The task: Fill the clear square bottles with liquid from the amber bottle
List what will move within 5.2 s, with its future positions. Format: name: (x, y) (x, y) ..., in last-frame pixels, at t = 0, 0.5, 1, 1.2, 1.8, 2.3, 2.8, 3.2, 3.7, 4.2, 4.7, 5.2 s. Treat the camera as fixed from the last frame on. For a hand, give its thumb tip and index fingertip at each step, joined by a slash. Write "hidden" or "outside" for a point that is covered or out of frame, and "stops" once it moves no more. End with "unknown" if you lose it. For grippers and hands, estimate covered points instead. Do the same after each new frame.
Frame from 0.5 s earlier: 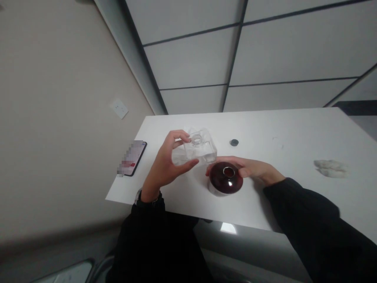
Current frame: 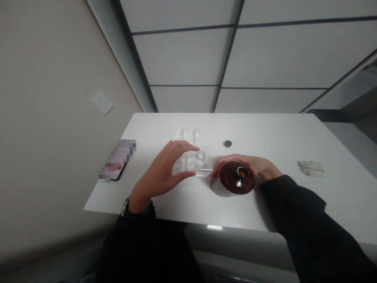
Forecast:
amber bottle: (234, 178) (233, 173) (229, 173) (229, 174) (227, 171) (236, 176) (245, 198) (234, 198) (221, 193) stops
clear square bottle: (179, 166) (179, 166) (160, 181) (163, 193) (180, 198) (181, 191) (192, 194) stops
left hand: (199, 175)/(200, 153) (190, 177)/(195, 156) (170, 187)/(163, 164) (172, 195)/(164, 174) (179, 200)/(173, 177) (184, 196)/(178, 175) (199, 209)/(189, 183) (200, 212)/(191, 184) stops
right hand: (259, 175)/(215, 174) (257, 169)/(215, 167) (248, 164)/(214, 160) (245, 179)/(227, 148) (215, 186)/(228, 159) (220, 186)/(236, 161) (224, 205)/(252, 182) (224, 210)/(228, 178) (222, 203)/(216, 176) (226, 199)/(217, 176) (227, 198)/(216, 174) (229, 196)/(215, 174)

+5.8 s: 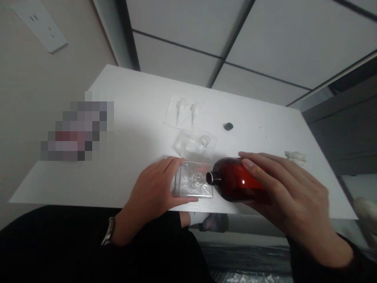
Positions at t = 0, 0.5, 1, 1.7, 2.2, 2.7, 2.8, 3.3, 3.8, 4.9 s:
amber bottle: (243, 180) (245, 180) (247, 179) (248, 179) (250, 179) (250, 178) (250, 178) (252, 177) (255, 177) (255, 178)
right hand: (240, 182)/(242, 157) (243, 181)/(248, 155) (247, 179)/(249, 154) (248, 181)/(251, 154) (252, 179)/(256, 155) (251, 183)/(260, 156) (254, 184)/(261, 155) (254, 183)/(257, 155) (258, 185)/(258, 158) (255, 185)/(258, 155)

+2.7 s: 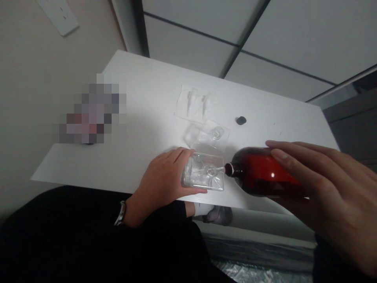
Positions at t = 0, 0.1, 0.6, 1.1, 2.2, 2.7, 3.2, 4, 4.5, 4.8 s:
amber bottle: (267, 171) (267, 172) (269, 171) (271, 171) (271, 172) (275, 167) (269, 160) (272, 157) (268, 163) (268, 163)
clear square bottle: (204, 171) (204, 171) (204, 171) (204, 171) (204, 171) (197, 168) (166, 146) (189, 125) (189, 140) (180, 146)
left hand: (203, 190)/(194, 158) (204, 190)/(194, 159) (204, 190)/(194, 159) (204, 190)/(194, 159) (204, 190)/(194, 160) (196, 184)/(189, 155) (169, 162)/(166, 134) (195, 148)/(210, 101) (198, 159)/(207, 124) (202, 150)/(193, 94)
right hand: (264, 178)/(287, 147) (267, 179)/(288, 145) (268, 177)/(283, 145) (272, 180)/(281, 150) (268, 179)/(282, 146) (247, 174)/(293, 146) (251, 167)/(281, 145) (255, 165)/(282, 144) (248, 170)/(276, 148) (244, 168)/(280, 145)

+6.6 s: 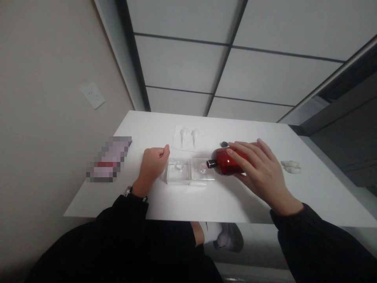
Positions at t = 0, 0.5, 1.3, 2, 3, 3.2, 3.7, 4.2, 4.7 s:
amber bottle: (232, 161) (233, 159) (236, 158) (239, 157) (242, 154) stops
right hand: (232, 163)/(223, 148) (232, 163)/(222, 149) (235, 159)/(226, 147) (238, 158)/(226, 145) (241, 158)/(227, 145) (240, 158)/(227, 145) (241, 157)/(226, 146) (242, 157)/(226, 146) (243, 155)/(224, 145)

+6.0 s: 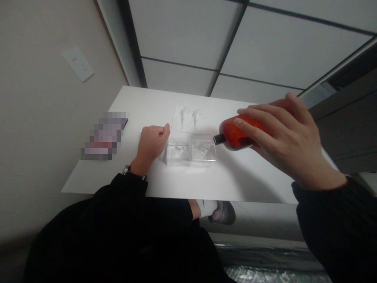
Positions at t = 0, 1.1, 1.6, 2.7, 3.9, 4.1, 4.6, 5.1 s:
amber bottle: (247, 130) (241, 132) (238, 132) (224, 123) (206, 120) (206, 118) (206, 116) (206, 115)
left hand: (166, 127)/(156, 139) (168, 126)/(156, 140) (168, 126)/(156, 140) (168, 126)/(158, 141) (169, 125)/(161, 141) (169, 125)/(164, 143) (169, 125)/(165, 143) (170, 124)/(169, 143)
right hand: (249, 134)/(228, 120) (239, 138)/(219, 129) (242, 131)/(211, 131) (220, 132)/(213, 107) (206, 127)/(182, 120) (206, 127)/(180, 122) (206, 127)/(176, 127) (210, 125)/(171, 131)

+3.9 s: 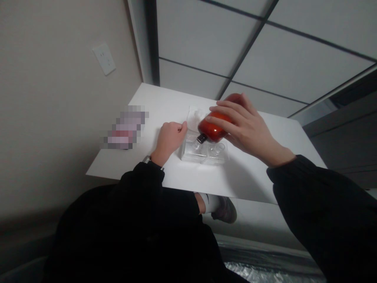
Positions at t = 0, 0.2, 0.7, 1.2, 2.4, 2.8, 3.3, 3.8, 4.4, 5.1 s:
amber bottle: (220, 122) (220, 120) (221, 118) (222, 117) (219, 115) (219, 115) (219, 115) (222, 119) (253, 140) (236, 150)
left hand: (185, 123)/(178, 137) (185, 123)/(180, 139) (186, 123)/(181, 139) (187, 122)/(183, 139) (187, 123)/(185, 138) (187, 123)/(184, 139) (186, 123)/(185, 138) (186, 123)/(182, 138) (183, 123)/(174, 134) (180, 122)/(171, 132)
right hand: (222, 127)/(204, 119) (222, 128)/(202, 121) (224, 128)/(199, 124) (230, 126)/(197, 127) (214, 133)/(185, 133) (219, 125)/(190, 134) (212, 128)/(187, 138) (219, 128)/(195, 126) (240, 152)/(264, 124) (234, 130)/(239, 120)

